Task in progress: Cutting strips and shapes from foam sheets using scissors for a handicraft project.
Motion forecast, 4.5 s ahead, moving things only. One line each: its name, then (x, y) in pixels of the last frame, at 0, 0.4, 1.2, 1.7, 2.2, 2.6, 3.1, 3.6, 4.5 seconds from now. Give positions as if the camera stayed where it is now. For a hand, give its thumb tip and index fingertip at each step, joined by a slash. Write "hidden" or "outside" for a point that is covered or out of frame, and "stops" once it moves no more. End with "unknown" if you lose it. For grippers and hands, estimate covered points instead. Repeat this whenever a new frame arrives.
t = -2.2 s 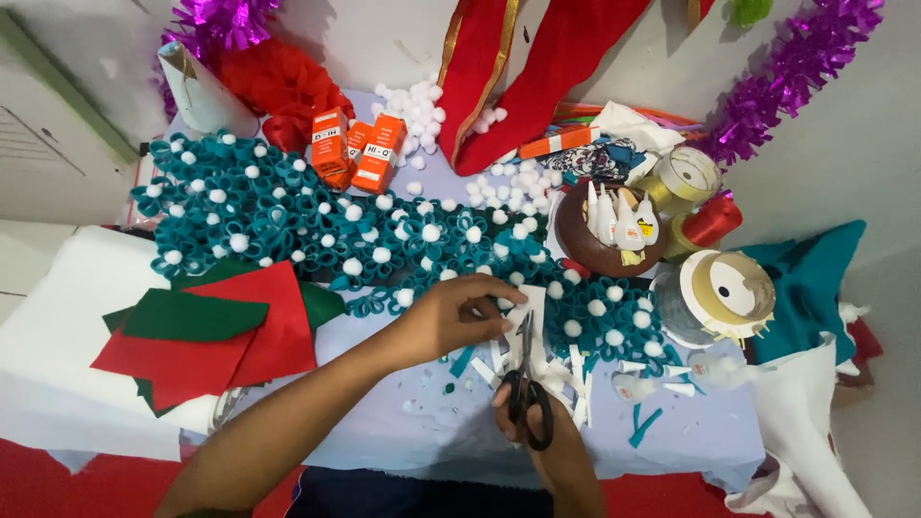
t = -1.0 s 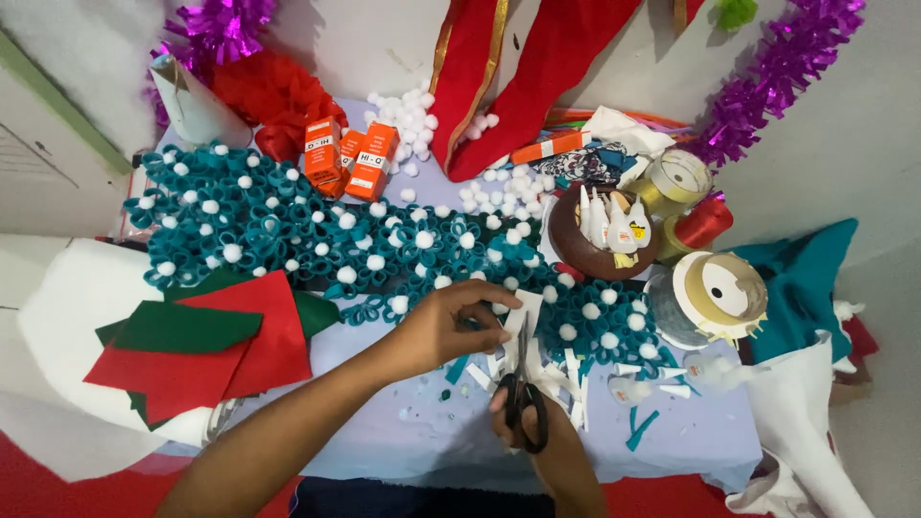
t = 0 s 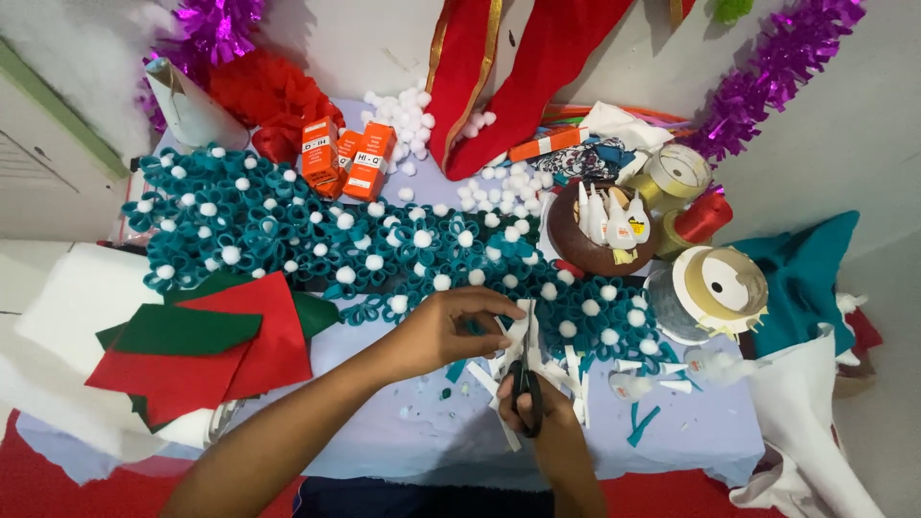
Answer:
black-handled scissors: (524, 370) (523, 375) (524, 373) (524, 376) (524, 373) (524, 371) (525, 376) (526, 380) (487, 458)
left hand: (509, 343)/(524, 318) (508, 342)/(523, 321) (508, 341)/(522, 323) (506, 337)/(521, 320) (507, 338)/(522, 320) (507, 337)/(522, 321) (508, 344)/(523, 328) (508, 349)/(524, 330) (449, 404)/(456, 387)
right hand: (527, 390)/(500, 397) (527, 395)/(497, 398) (528, 395)/(502, 400) (527, 397)/(493, 398) (526, 395)/(499, 402) (521, 394)/(500, 403) (529, 394)/(502, 402) (529, 397)/(501, 396) (503, 464)/(462, 490)

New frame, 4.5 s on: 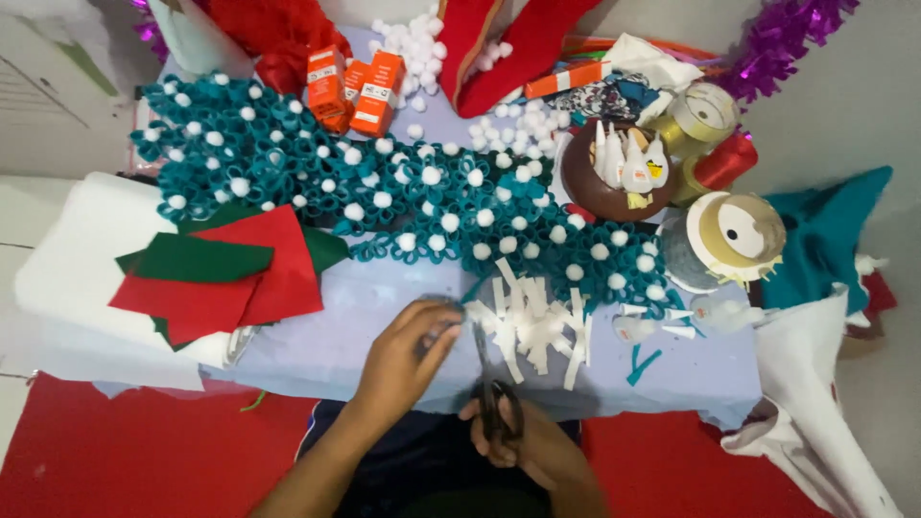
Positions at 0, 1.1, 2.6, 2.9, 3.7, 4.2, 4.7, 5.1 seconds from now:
black-handled scissors: (491, 386) (535, 379) (518, 382) (507, 411) (498, 412) (495, 411) (499, 406) (501, 398)
green foam rectangle: (202, 259) (283, 254) (441, 353) (424, 328) (436, 335) (425, 333) (433, 336) (438, 330)
left hand: (456, 331)/(463, 316) (259, 264)/(264, 256) (471, 362)/(476, 370) (450, 326)/(468, 350) (466, 341)/(472, 333) (457, 336)/(472, 344) (477, 348)/(477, 333) (479, 343)/(478, 330)
right hand: (506, 391)/(466, 414) (558, 386)/(523, 378) (484, 374)/(487, 382) (483, 442)/(467, 396) (490, 444)/(468, 423) (487, 442)/(472, 437) (490, 436)/(477, 436) (491, 430)/(482, 433)

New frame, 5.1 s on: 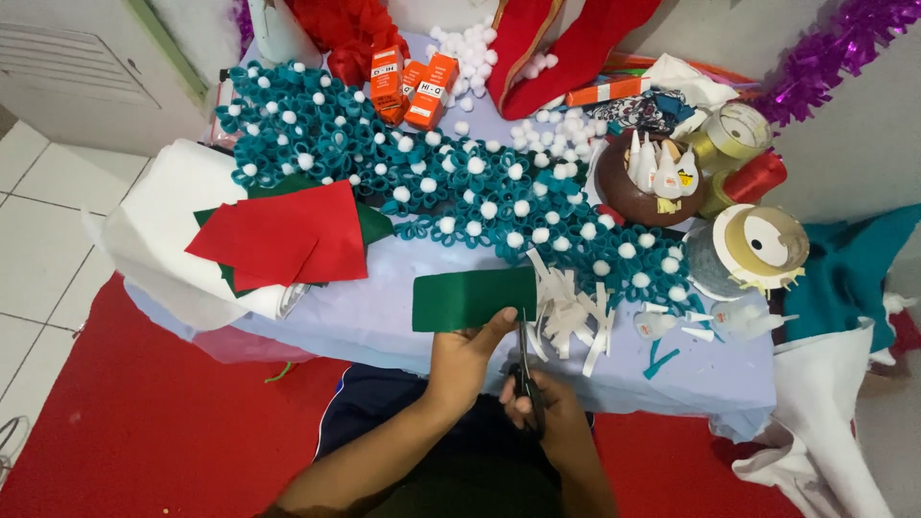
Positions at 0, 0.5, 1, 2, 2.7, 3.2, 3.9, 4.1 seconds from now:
black-handled scissors: (524, 370) (526, 372) (526, 373) (528, 371) (532, 364) (540, 358) (544, 341) (567, 306)
green foam rectangle: (473, 299) (476, 298) (480, 297) (487, 306) (487, 318) (492, 324) (496, 260) (501, 227)
left hand: (511, 311)/(510, 302) (515, 310)/(511, 295) (517, 312)/(507, 282) (522, 321)/(515, 300) (525, 332)/(521, 314) (527, 340)/(525, 327) (523, 274)/(528, 258) (515, 241)/(524, 271)
right hand: (512, 397)/(503, 401) (514, 391)/(506, 401) (515, 393)/(503, 400) (515, 386)/(507, 399) (524, 381)/(511, 395) (536, 377)/(520, 391) (558, 353)/(506, 361) (569, 306)/(534, 322)

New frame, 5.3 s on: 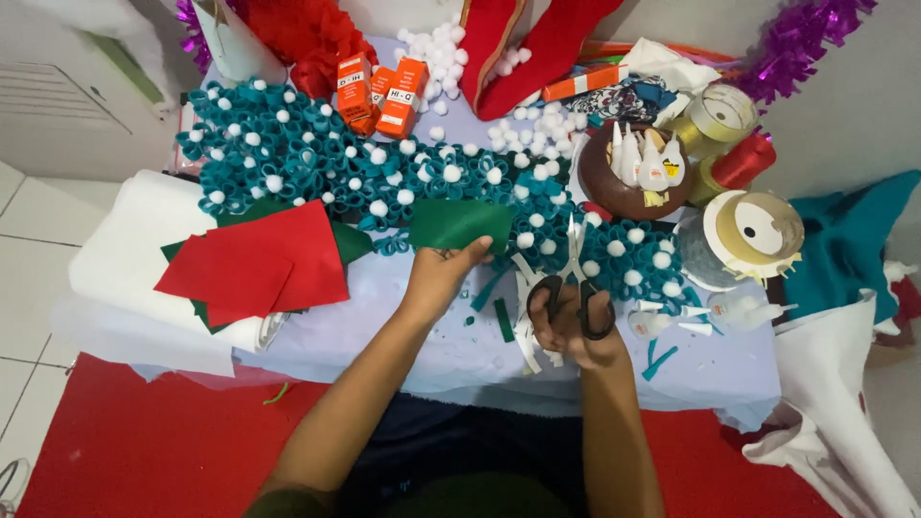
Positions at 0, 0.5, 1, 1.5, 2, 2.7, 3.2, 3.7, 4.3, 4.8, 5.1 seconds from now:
black-handled scissors: (573, 275) (512, 311) (511, 306) (509, 310) (513, 306) (514, 307) (511, 307) (519, 306) stops
green foam rectangle: (460, 226) (454, 228) (463, 231) (463, 233) (465, 236) (462, 239) (461, 239) (472, 249) (469, 251) (476, 253) (479, 256)
left hand: (491, 238)/(488, 227) (484, 239)/(479, 219) (499, 244)/(496, 244) (504, 240)/(494, 243) (497, 252)/(493, 229) (495, 251)/(491, 225) (494, 252)/(489, 225) (503, 262)/(502, 246) (503, 262)/(503, 240) (507, 271)/(507, 248) (512, 275)/(513, 245)
right hand: (606, 291)/(526, 303) (509, 328)/(486, 329) (496, 316)/(483, 323) (494, 319)/(480, 329) (505, 321)/(488, 332) (502, 324)/(490, 335) (500, 325)/(493, 338) (506, 325)/(497, 334) (506, 323)/(501, 336) (518, 324)/(497, 334) (521, 319)/(500, 331)

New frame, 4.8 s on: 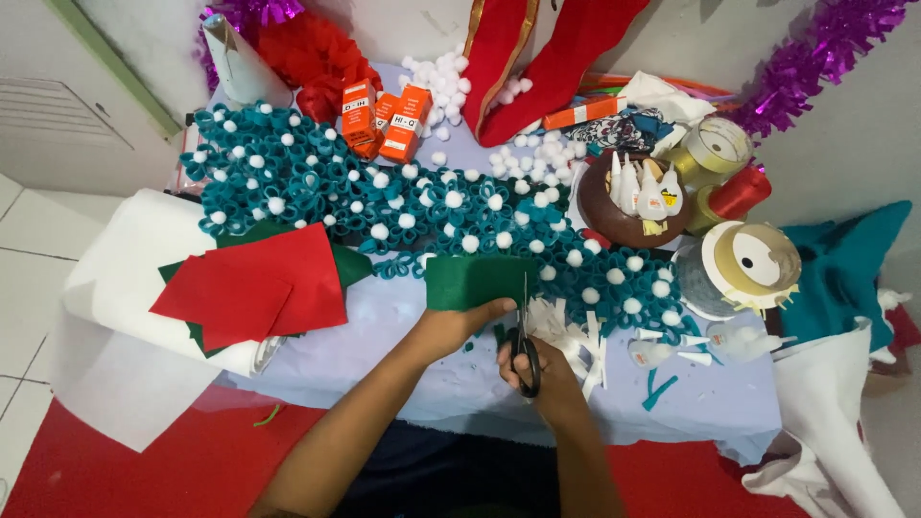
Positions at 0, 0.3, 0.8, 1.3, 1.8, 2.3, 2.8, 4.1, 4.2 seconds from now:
black-handled scissors: (522, 335) (525, 333) (522, 332) (531, 331) (536, 334) (516, 344) stops
green foam rectangle: (478, 282) (481, 285) (479, 287) (485, 291) (476, 284) (457, 264) (461, 263) (469, 272) (468, 272)
left hand: (509, 301)/(509, 277) (514, 306)/(515, 275) (513, 306)/(515, 277) (518, 314)/(522, 288) (511, 299)/(514, 282) (481, 267)/(479, 288) (490, 273)/(493, 254) (499, 288)/(502, 278) (498, 286)/(503, 269)
right hand: (520, 355)/(498, 363) (523, 350)/(501, 361) (515, 349)/(501, 363) (529, 347)/(506, 361) (537, 347)/(504, 358) (516, 357)/(482, 365) (495, 358)/(478, 364) (504, 352)/(486, 367) (497, 361)/(487, 367)

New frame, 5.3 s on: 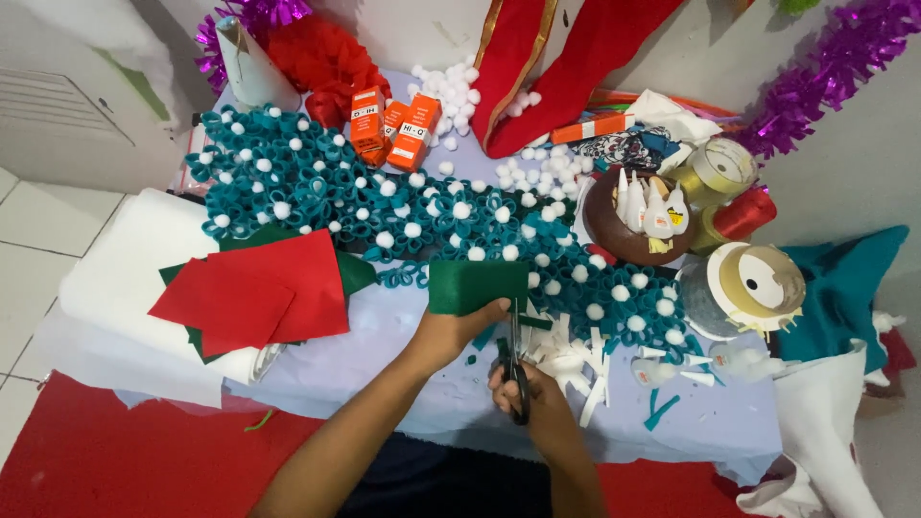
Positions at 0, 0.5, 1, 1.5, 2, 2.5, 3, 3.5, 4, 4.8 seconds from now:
green foam rectangle: (476, 286) (477, 287) (480, 287) (485, 295) (485, 296) (489, 299) stops
left hand: (506, 303)/(511, 283) (506, 303)/(512, 289) (508, 305)/(510, 278) (513, 315)/(519, 307) (513, 315)/(518, 306) (516, 321)/(516, 319) (518, 329)/(522, 311) (521, 329)/(529, 288) (517, 323)/(525, 286) (519, 325)/(521, 308)
right hand: (506, 377)/(491, 388) (503, 380)/(493, 387) (506, 378)/(491, 389) (510, 373)/(496, 382) (505, 372)/(496, 383) (508, 373)/(501, 383) (528, 377)/(501, 380) (519, 373)/(499, 380) stops

